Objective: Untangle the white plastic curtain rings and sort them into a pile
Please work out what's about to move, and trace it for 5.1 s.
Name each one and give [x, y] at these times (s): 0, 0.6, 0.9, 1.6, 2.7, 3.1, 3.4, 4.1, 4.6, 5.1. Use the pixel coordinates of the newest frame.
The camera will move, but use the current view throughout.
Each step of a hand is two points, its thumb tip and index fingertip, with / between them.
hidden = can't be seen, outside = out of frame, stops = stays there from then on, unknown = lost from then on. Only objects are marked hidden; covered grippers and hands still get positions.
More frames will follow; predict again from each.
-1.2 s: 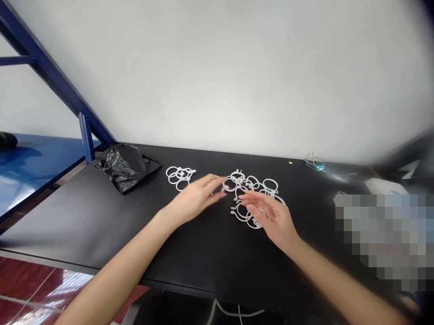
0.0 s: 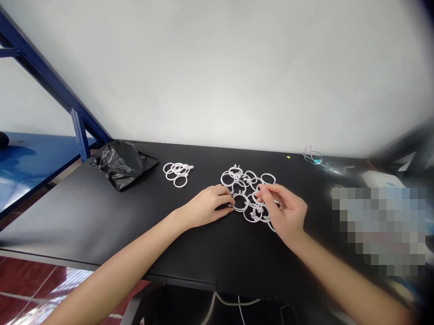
white plastic curtain ring: [240, 202] [241, 194] [240, 198] [235, 202] [221, 196] [225, 208] [224, 215] [222, 207] [224, 216] [225, 218]
left hand: [233, 209]/[234, 208] [233, 198]/[234, 197] [232, 197]/[234, 196] [228, 191]/[231, 189] [230, 190]/[232, 189] [231, 197]/[235, 190] [234, 198]/[238, 189] [235, 190]/[233, 186] [239, 199]/[238, 201] [238, 225]/[237, 213]
right hand: [262, 190]/[259, 191] [253, 195]/[251, 192] [250, 200]/[247, 184] [248, 206]/[243, 196] [246, 201]/[242, 203] [240, 212]/[232, 199] [237, 218]/[232, 214] [237, 215]/[229, 205] [236, 218]/[235, 219] [235, 226]/[231, 223]

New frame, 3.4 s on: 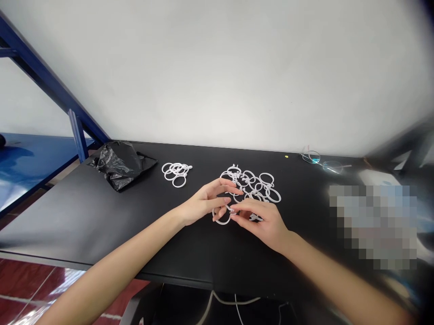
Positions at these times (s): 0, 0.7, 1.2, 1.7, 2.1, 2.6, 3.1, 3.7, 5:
left hand: [232, 197]/[236, 188] [233, 189]/[231, 185] [237, 198]/[236, 200] [236, 223]/[235, 212] [233, 214]/[224, 220] [232, 205]/[231, 202] [239, 217]/[232, 214] [231, 209]/[227, 219] [237, 202]/[229, 206]
right hand: [235, 217]/[230, 213] [235, 214]/[227, 204] [234, 217]/[233, 218] [233, 225]/[229, 222] [235, 220]/[227, 223] [235, 216]/[232, 218] [235, 219]/[230, 218] [235, 217]/[231, 220] [243, 213]/[244, 199]

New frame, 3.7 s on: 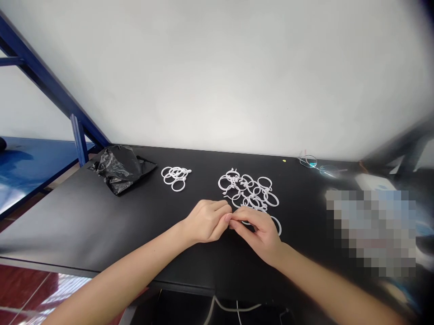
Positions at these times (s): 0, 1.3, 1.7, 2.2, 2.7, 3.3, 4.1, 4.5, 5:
white plastic curtain ring: hidden [225, 213] [219, 218] [227, 207] [221, 210] [180, 174] [186, 182] stops
white plastic curtain ring: hidden hidden hidden hidden hidden hidden [242, 201] [234, 202] [231, 209]
left hand: [229, 213]/[225, 223] [235, 206]/[227, 210] [226, 202]/[233, 199] [232, 199]/[238, 204] [233, 209]/[230, 210] [194, 170]/[184, 169] [240, 227]/[242, 195] [235, 215]/[241, 195] [236, 219]/[241, 201]
right hand: [233, 221]/[229, 224] [241, 216]/[242, 203] [225, 235]/[222, 223] [240, 214]/[233, 209] [238, 218]/[229, 215] [233, 213]/[228, 207] [241, 210]/[240, 208] [240, 213]/[238, 201] [244, 210]/[238, 206]

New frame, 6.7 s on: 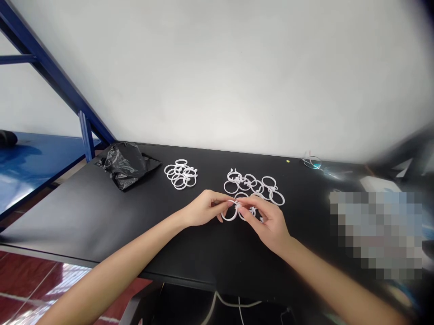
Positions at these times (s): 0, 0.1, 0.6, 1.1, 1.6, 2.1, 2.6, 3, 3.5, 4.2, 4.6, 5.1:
white plastic curtain ring: [229, 210] [229, 211] [230, 212] [228, 200] [182, 172] [196, 173] stops
white plastic curtain ring: hidden hidden hidden hidden hidden [241, 212] [239, 215] [241, 210] [241, 209] [232, 205] [175, 170] [174, 174]
left hand: [234, 203]/[239, 208] [234, 204]/[239, 211] [240, 220]/[234, 220] [236, 208]/[238, 193] [187, 170]/[177, 169] [219, 190]/[221, 184] [229, 206]/[230, 205] [232, 211]/[241, 203] [242, 218]/[250, 209] [240, 218]/[240, 206] [186, 167]/[183, 159] [187, 167]/[181, 161]
right hand: [241, 209]/[236, 200] [239, 208]/[234, 202] [239, 220]/[234, 223] [245, 206]/[242, 202] [249, 202]/[244, 206] [239, 208]/[235, 209] [239, 209]/[234, 212] [247, 203]/[245, 202] [248, 207]/[246, 202] [244, 208]/[239, 206] [236, 209]/[232, 208] [235, 211]/[230, 214]

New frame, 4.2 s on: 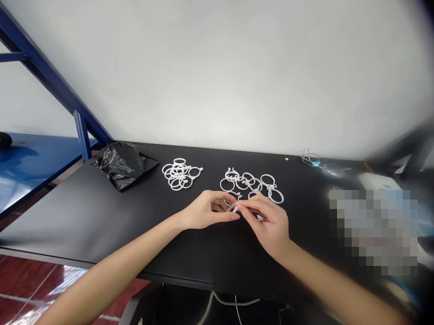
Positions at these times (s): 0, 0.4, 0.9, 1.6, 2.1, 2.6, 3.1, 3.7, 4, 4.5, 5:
white plastic curtain ring: [230, 205] [172, 169] [172, 174] [175, 186] [175, 186] [175, 186] hidden hidden hidden hidden hidden
white plastic curtain ring: hidden [231, 199] [232, 205] [224, 208] [225, 209] [223, 230] [204, 183] [187, 178] [194, 181] [195, 189] [195, 189]
white plastic curtain ring: hidden hidden hidden [227, 185] [227, 185] [227, 185] [227, 185] [231, 196] [233, 210] [231, 221] [225, 210]
left hand: [239, 218]/[239, 206] [184, 166]/[181, 159] [185, 167]/[179, 161] [225, 190]/[215, 210] [232, 208]/[234, 205] [232, 227]/[226, 234] [212, 182]/[211, 179] [192, 170]/[189, 170] [205, 176]/[206, 175] [219, 198]/[228, 190] [206, 185]/[211, 182]
right hand: [242, 207]/[237, 206] [235, 209]/[231, 208] [234, 210]/[229, 214] [241, 210]/[234, 204] [243, 214]/[237, 213] [237, 228]/[235, 232] [232, 216]/[229, 198] [233, 212]/[229, 202] [233, 215]/[229, 217] [231, 224]/[226, 220] [235, 219]/[228, 220]

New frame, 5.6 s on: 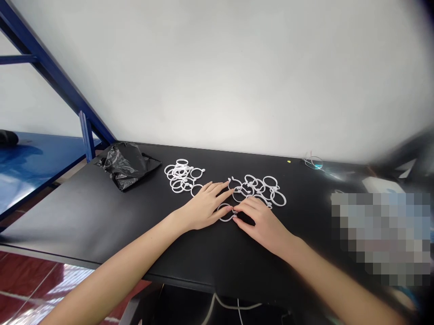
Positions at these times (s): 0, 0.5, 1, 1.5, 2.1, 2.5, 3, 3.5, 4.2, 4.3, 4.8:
white plastic curtain ring: [226, 212] [227, 206] [225, 209] [182, 176] hidden hidden hidden hidden hidden hidden hidden
white plastic curtain ring: hidden hidden hidden [241, 195] [238, 197] [231, 206] [227, 211] [212, 194] [195, 185] [196, 186] [201, 190]
white plastic curtain ring: hidden hidden hidden hidden hidden [237, 190] [237, 190] [237, 190] [243, 196] [244, 194] [232, 202]
left hand: [230, 207]/[237, 191] [236, 215]/[237, 197] [240, 218]/[231, 210] [197, 176]/[191, 171] [226, 189]/[228, 183] [231, 196]/[236, 203] [242, 220]/[239, 208] [227, 195]/[218, 194] [204, 180]/[202, 178] [212, 180]/[210, 178] [239, 208]/[241, 191]
right hand: [237, 214]/[232, 215] [241, 209]/[235, 210] [239, 215]/[235, 215] [240, 208]/[236, 205] [243, 205]/[238, 207] [243, 209]/[236, 198] [239, 215]/[238, 219] [239, 209]/[234, 199] [246, 201]/[245, 198] [249, 198]/[248, 191] [244, 208]/[240, 202]

